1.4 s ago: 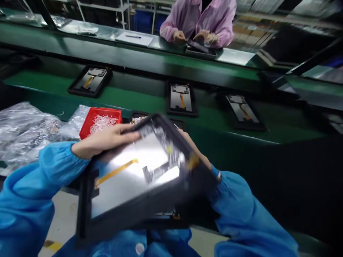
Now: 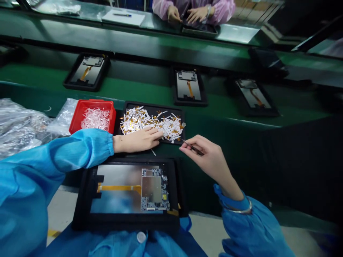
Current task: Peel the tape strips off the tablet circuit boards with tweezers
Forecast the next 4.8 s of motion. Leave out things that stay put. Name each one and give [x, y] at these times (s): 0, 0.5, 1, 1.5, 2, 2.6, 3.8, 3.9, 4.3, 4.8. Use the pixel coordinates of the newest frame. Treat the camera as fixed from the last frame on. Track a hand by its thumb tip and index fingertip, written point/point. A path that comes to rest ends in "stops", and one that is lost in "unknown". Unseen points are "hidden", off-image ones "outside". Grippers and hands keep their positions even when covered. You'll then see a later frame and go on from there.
metal tweezers: [193, 148] [193, 161] [185, 169] [173, 164] [165, 165] [164, 169] [174, 160] [178, 156] [183, 156] [181, 156]
thin strip with amber tab: hidden [158, 141] [159, 169] [151, 166] [152, 163] [151, 163] [156, 168] [156, 168] [159, 170] [159, 170]
left hand: [156, 143]/[153, 143] [154, 137]/[153, 143] [155, 167]/[152, 168] [144, 165]/[147, 166] [123, 153]/[130, 147] [142, 164]/[148, 162] [148, 165]/[153, 163] [150, 163]/[151, 163] [156, 165]/[153, 166] [161, 169]/[158, 167]
right hand: [181, 147]/[184, 150] [180, 157]/[178, 155] [161, 168]/[154, 165] [157, 165]/[151, 164] [162, 162]/[154, 163] [163, 164]/[155, 164] [163, 166]/[169, 163] [172, 161]/[173, 162] [175, 157]/[181, 156] [168, 162]/[178, 156]

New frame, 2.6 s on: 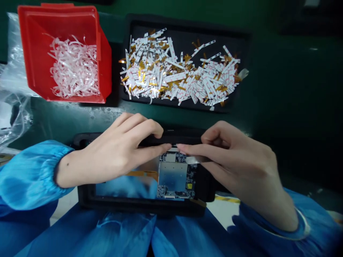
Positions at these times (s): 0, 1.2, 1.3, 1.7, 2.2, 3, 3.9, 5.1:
metal tweezers: [197, 159] [219, 145] [240, 143] [250, 144] [244, 143] [248, 139] [247, 142] [244, 143]
thin strip with amber tab: [174, 146] [182, 154] [182, 156] [187, 158] [188, 159] [188, 156] stops
left hand: [158, 152]/[168, 145] [169, 152]/[176, 146] [173, 148]/[173, 146] [185, 155]/[175, 149] [194, 161]/[183, 152] [177, 175]/[176, 167] [164, 173]/[184, 165] [165, 176]/[184, 163]
right hand: [196, 150]/[179, 148] [195, 152]/[206, 148] [221, 150]/[221, 152] [229, 143]/[243, 142] [209, 150]/[234, 139] [212, 144]/[240, 138] [209, 149]/[235, 137] [211, 146]/[231, 137]

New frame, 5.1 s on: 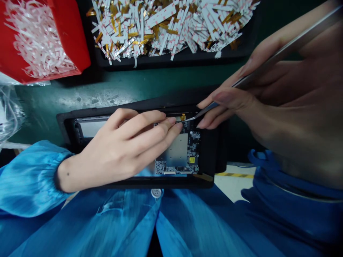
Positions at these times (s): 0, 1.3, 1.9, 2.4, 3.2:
metal tweezers: [260, 71] hidden [230, 199] [211, 219] [197, 207]
open tablet in black tray: [140, 147] [140, 147] [138, 153] [136, 139] [134, 139]
thin strip with amber tab: [181, 117] hidden [186, 124] stops
left hand: [159, 146]/[179, 127] [156, 138]/[183, 127] [172, 122]/[190, 108] [196, 171]/[196, 166] [173, 171]/[173, 157]

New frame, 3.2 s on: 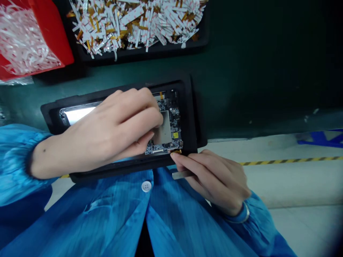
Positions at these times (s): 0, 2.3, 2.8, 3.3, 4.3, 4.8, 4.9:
open tablet in black tray: [123, 130] outside [153, 89] hidden hidden hidden hidden
open tablet in black tray: hidden hidden hidden [144, 110] [135, 135] stops

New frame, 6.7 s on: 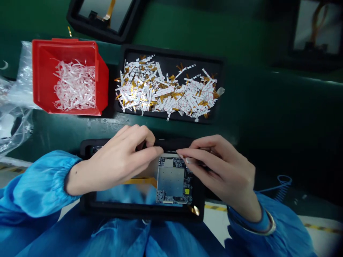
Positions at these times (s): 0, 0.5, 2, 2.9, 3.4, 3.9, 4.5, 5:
metal tweezers: [193, 161] [194, 167] [231, 140] [237, 143] [223, 197] [211, 240] [202, 246] [188, 241]
open tablet in black tray: [143, 178] [143, 178] [143, 178] [143, 178] [143, 178] [140, 167] [138, 168] [137, 164]
thin strip with amber tab: [170, 151] [172, 152] [182, 157] [183, 158] [183, 159] stops
left hand: [151, 156]/[160, 150] [160, 158]/[167, 149] [162, 172]/[181, 166] [163, 170]/[185, 162] [166, 178]/[184, 168] [186, 211]/[187, 197] [175, 197]/[171, 196] [174, 200]/[173, 197]
right hand: [187, 153]/[178, 153] [194, 159]/[176, 151] [206, 144]/[229, 139] [205, 149]/[229, 144] unknown

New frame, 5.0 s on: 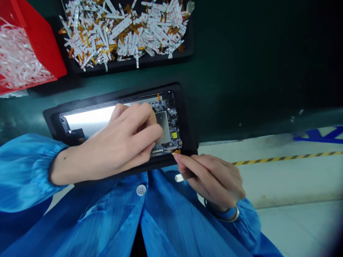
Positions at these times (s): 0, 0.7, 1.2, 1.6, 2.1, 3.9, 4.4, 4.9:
metal tweezers: [182, 177] [175, 170] [174, 165] [195, 151] [229, 108] hidden hidden hidden
open tablet in black tray: [122, 131] [121, 131] [119, 130] [116, 129] [127, 136] outside [145, 105] [145, 105]
left hand: [154, 138]/[155, 139] [153, 150]/[162, 148] [156, 152]/[164, 149] [161, 159]/[164, 155] [133, 101]/[134, 98] unknown
right hand: [179, 158]/[175, 159] [178, 159]/[174, 154] [175, 156]/[173, 153] [177, 153]/[191, 149] [213, 118]/[215, 112] unknown

